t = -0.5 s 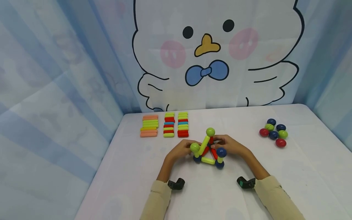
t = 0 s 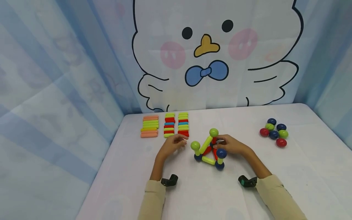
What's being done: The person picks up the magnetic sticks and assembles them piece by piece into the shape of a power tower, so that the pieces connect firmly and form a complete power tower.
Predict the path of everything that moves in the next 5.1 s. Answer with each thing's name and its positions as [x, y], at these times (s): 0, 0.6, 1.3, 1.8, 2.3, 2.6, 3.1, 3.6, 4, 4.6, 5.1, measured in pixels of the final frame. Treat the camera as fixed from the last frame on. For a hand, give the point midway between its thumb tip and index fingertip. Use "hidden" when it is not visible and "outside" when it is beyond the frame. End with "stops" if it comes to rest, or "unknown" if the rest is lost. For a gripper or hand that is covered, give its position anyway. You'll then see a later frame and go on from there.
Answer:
magnetic stick and ball tower: [210, 152] [214, 145] [215, 146] [213, 147] [211, 148] [210, 148] [210, 148] [211, 148] [211, 148] [210, 142] [206, 144]
long lime green stick: [206, 144] [214, 137] [216, 139] [216, 141] [215, 143] [215, 144] [215, 144] [215, 144] [215, 144] [216, 140] [212, 142]
long orange stick: [149, 136] [150, 135] [156, 139] [192, 140] [200, 141] [202, 141] [204, 141] [204, 141] [204, 141] [205, 138] [202, 138]
left hand: [187, 140] [155, 135] [159, 139] [194, 139] [199, 142] [201, 142] [203, 136] [211, 132] [202, 129] [155, 132] [152, 133]
right hand: [213, 143] [222, 141] [224, 147] [220, 153] [217, 156] [217, 156] [217, 156] [217, 155] [217, 156] [218, 154] [217, 157]

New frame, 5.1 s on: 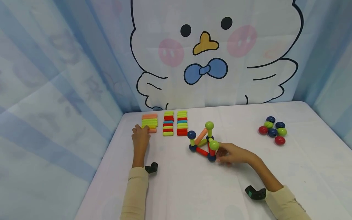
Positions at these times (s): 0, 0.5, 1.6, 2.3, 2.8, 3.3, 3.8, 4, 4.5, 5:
long lime green stick: [211, 141] hidden [209, 148] [211, 150] [211, 149] [209, 149] stops
long orange stick: [151, 131] [150, 133] [192, 148] [196, 149] [197, 149] [197, 146] [197, 141] stops
short lime green stick: [168, 133] [168, 133] [168, 133] [168, 133] [168, 133] [168, 133] [168, 133] [168, 138] [188, 134] [195, 136]
left hand: [151, 132] [151, 133] [193, 146] [196, 146] [196, 135] [188, 132] [171, 135] [171, 138] [189, 133] [197, 136]
right hand: [216, 156] [216, 143] [210, 146] [212, 148] stops

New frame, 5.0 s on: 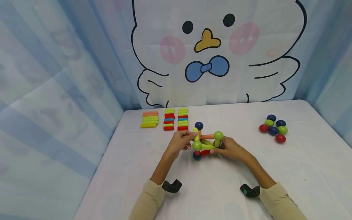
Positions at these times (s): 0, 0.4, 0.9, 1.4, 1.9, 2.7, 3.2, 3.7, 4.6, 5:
magnetic stick and ball tower: [205, 142] [205, 142] [205, 142] [205, 142] [206, 141] [205, 142] [205, 142] [205, 141] [200, 151] [201, 149]
long lime green stick: [208, 147] [207, 146] [207, 146] [207, 146] [207, 146] [207, 146] [208, 147] [206, 147] [195, 154] hidden
long orange stick: [207, 136] [207, 137] [207, 137] [209, 137] [210, 137] [211, 137] hidden hidden [208, 151] [206, 152]
short red stick: [183, 132] [183, 132] [183, 132] [183, 132] [184, 132] [203, 134] [207, 140] [206, 140] [195, 147] [193, 142]
left hand: [198, 134] [198, 133] [187, 131] [180, 133] [185, 133] [203, 134] [208, 139] [184, 128] [171, 133] [171, 135]

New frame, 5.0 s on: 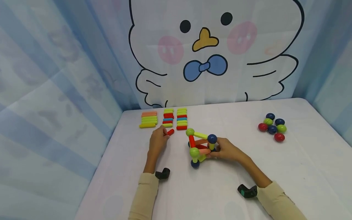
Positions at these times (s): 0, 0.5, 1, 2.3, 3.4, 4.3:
short red stick: [192, 142] [194, 136] hidden hidden [195, 133] [195, 134]
short red stick: [169, 133] [173, 124] [196, 133] [204, 141] stops
left hand: [170, 135] [175, 124] [198, 134] [203, 138] [167, 132] [166, 134]

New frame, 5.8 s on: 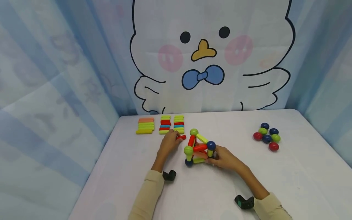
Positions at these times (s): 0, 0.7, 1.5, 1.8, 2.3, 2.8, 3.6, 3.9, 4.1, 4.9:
magnetic stick and ball tower: [198, 149] [199, 149] [198, 148] [198, 148] [198, 148] [198, 148] [201, 144] [201, 144] [201, 144] [203, 140]
long orange stick: [201, 155] [201, 155] [200, 155] [201, 155] [201, 155] [201, 155] [201, 151] [201, 150] [201, 150] [202, 147]
short lime green stick: [202, 139] [202, 139] [202, 139] [202, 139] [202, 138] [202, 138] [206, 136] [206, 136] [207, 136] [210, 134]
short red stick: [191, 141] [191, 141] [192, 141] [192, 141] [191, 141] [191, 141] [196, 136] [196, 136] [196, 135] [200, 132]
short red stick: [200, 148] [200, 147] [200, 147] [200, 148] [200, 148] [200, 147] [200, 144] [201, 144] [201, 144] [203, 140]
short red stick: [181, 137] [189, 123] [194, 124] [194, 125] [194, 125] [193, 125] [202, 121] [202, 121] [203, 121] [207, 118]
short lime green stick: [180, 132] hidden hidden hidden [180, 132] [181, 135] [189, 133] [189, 134] [189, 134] [192, 130]
left hand: [182, 138] [191, 124] [195, 124] [194, 124] [180, 131] [183, 136] [190, 133] [190, 135] [190, 133] [168, 134]

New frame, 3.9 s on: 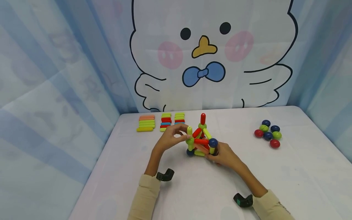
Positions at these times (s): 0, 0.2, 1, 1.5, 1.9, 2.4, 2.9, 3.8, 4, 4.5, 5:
short lime green stick: [207, 134] [207, 134] [211, 131] [211, 133] [205, 138] [205, 138] [206, 140] [208, 141] stops
short red stick: [196, 133] [197, 133] [200, 129] [203, 127] [201, 130] [202, 130] [203, 131] [202, 133] stops
short red stick: [201, 142] [202, 141] [204, 138] [200, 136] [194, 136] hidden hidden [196, 140] [195, 140] [196, 141] [197, 144]
short red stick: [203, 119] [203, 119] [208, 116] [215, 118] [214, 124] [214, 125] stops
short lime green stick: [190, 132] [190, 132] [193, 127] [193, 122] [192, 121] [192, 121] [193, 122] [192, 124] [191, 124] [191, 125] [190, 129]
short lime green stick: [163, 130] [163, 130] [166, 130] [171, 138] [183, 134] [198, 138] [197, 139] [200, 141] [201, 141] [201, 142] [205, 144]
red magnetic ball: [259, 133] [259, 133] [259, 133] [259, 133] [259, 133] [259, 133] [259, 133] [257, 134] [255, 136] [241, 132] [217, 119]
left hand: [191, 133] [190, 131] [169, 132] [173, 137] [185, 137] [199, 139] [196, 140] [197, 146] [191, 136] [193, 132] [193, 136]
right hand: [208, 151] [208, 151] [211, 150] [208, 153] [213, 149] [212, 144] [223, 138] [253, 133] [253, 135] [239, 131] [218, 119]

